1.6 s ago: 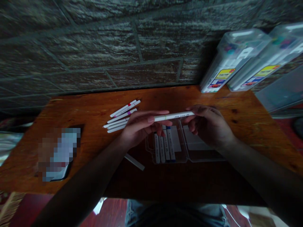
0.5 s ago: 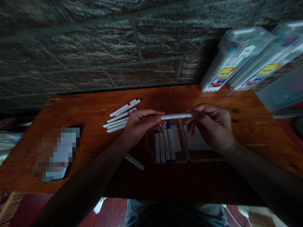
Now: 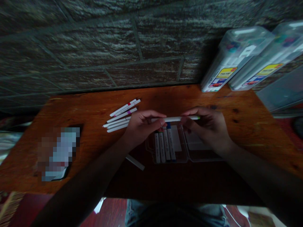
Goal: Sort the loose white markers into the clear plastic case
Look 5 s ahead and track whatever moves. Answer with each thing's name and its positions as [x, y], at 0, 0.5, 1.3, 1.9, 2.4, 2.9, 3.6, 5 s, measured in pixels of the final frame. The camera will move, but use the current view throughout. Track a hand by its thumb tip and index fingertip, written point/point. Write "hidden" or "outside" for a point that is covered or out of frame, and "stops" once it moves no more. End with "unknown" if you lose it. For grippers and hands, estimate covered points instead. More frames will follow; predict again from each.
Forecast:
white marker with light green end: [175, 119] [177, 125] [178, 126] [179, 127] [176, 125] [173, 120] [170, 116] [168, 114]
left hand: [168, 121]/[167, 118] [172, 129]/[173, 124] [172, 133]/[176, 123] [172, 134]/[177, 124] [170, 128]/[171, 122] [165, 120]/[167, 116] [161, 114]/[161, 111] [158, 112]/[159, 110]
right hand: [180, 119]/[182, 117] [173, 129]/[177, 126] [172, 132]/[177, 130] [172, 131]/[179, 131] [173, 127]/[176, 128] [176, 122]/[177, 121] [182, 116]/[179, 117] [188, 115]/[182, 112]

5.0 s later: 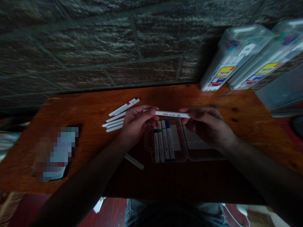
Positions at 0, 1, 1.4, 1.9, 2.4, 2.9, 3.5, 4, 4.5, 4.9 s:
white marker with light green end: [168, 113] [166, 115] [166, 115] [166, 115] [166, 114] [167, 114] [168, 114] [176, 111] [177, 113] [178, 113]
left hand: [158, 111]/[159, 110] [156, 111]/[157, 109] [155, 112]/[157, 109] [155, 113]/[157, 109] [154, 112]/[156, 109] [154, 111]/[156, 108] [156, 109]/[157, 108] [157, 113]/[163, 108] [159, 119]/[167, 108] [161, 122]/[169, 109]
right hand: [187, 115]/[181, 111] [189, 118]/[181, 112] [189, 118]/[182, 112] [185, 120]/[181, 112] [188, 118]/[182, 112] [191, 117]/[182, 111] [190, 117]/[184, 110] [196, 105]/[192, 105] stops

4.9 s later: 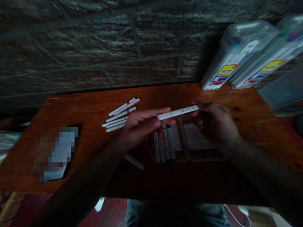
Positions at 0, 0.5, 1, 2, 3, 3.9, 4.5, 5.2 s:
left hand: [161, 121]/[169, 108] [159, 120]/[169, 110] [157, 117]/[169, 112] [161, 125]/[170, 113] [158, 118]/[169, 114] [159, 116]/[168, 114] [163, 128]/[170, 114] [161, 124]/[170, 114]

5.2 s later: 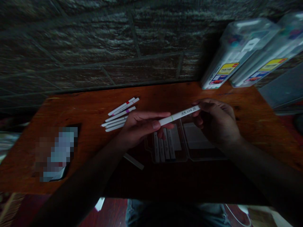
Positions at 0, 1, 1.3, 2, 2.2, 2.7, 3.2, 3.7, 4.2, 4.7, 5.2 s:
white marker with light green end: [179, 115] [176, 111] [174, 113] [172, 114] [172, 113] [172, 113] [175, 111] [176, 113] [175, 112] [172, 113] [172, 114]
left hand: [161, 124]/[169, 114] [160, 113]/[162, 110] [163, 116]/[161, 113] [163, 116]/[158, 116] [164, 116]/[158, 116] [165, 119]/[159, 116] [163, 120]/[164, 110] [158, 115]/[164, 112] [160, 116]/[163, 110] [162, 115]/[162, 113] [164, 116]/[161, 114]
right hand: [196, 104]/[194, 104] [198, 101]/[197, 106] [195, 105]/[193, 105] [193, 106]/[191, 108] [192, 106]/[190, 108] [192, 105]/[191, 105] [192, 104]/[191, 105] [193, 104]/[192, 105] [193, 103]/[194, 106] [193, 105]/[192, 108] [191, 107]/[191, 109]

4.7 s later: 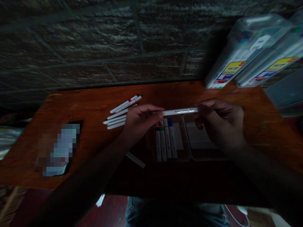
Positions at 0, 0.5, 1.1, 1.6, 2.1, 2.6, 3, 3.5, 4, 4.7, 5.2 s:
white marker with light green end: [176, 112] [175, 113] [176, 114] [177, 122] [179, 125] [178, 125] [178, 125] [178, 124] [177, 124] [177, 125] [174, 121]
left hand: [165, 114]/[165, 111] [167, 114]/[164, 112] [168, 116]/[165, 113] [174, 125]/[169, 122] [171, 124]/[173, 122] [173, 130]/[171, 125] [174, 132]/[171, 123] [175, 130]/[171, 123] [173, 128]/[170, 123] [173, 127]/[168, 125] [170, 120]/[166, 119]
right hand: [198, 104]/[196, 107] [195, 106]/[195, 108] [188, 112]/[188, 112] [177, 125]/[179, 124] [176, 126]/[178, 124] [175, 128]/[177, 127] [176, 129]/[177, 126] [174, 129]/[176, 125] [174, 127]/[176, 125] [173, 127]/[177, 126] [177, 123]/[176, 123]

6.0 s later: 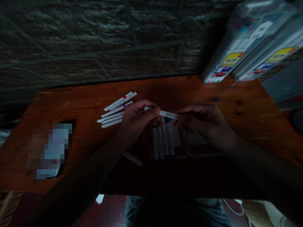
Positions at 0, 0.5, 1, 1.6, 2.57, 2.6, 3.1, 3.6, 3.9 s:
white marker with light green end: [168, 114] [166, 112] [163, 109] stops
left hand: [161, 110]/[158, 110] [157, 106]/[155, 107] [154, 104]/[152, 105] [154, 103]/[151, 105] [154, 103]/[152, 104] [154, 103]/[151, 104] [154, 104]/[151, 105] [156, 105]/[152, 105] [154, 102]/[151, 104]
right hand: [177, 119]/[173, 115] [181, 118]/[173, 111] [184, 116]/[175, 108] [184, 115]/[175, 108] [184, 117]/[176, 110] stops

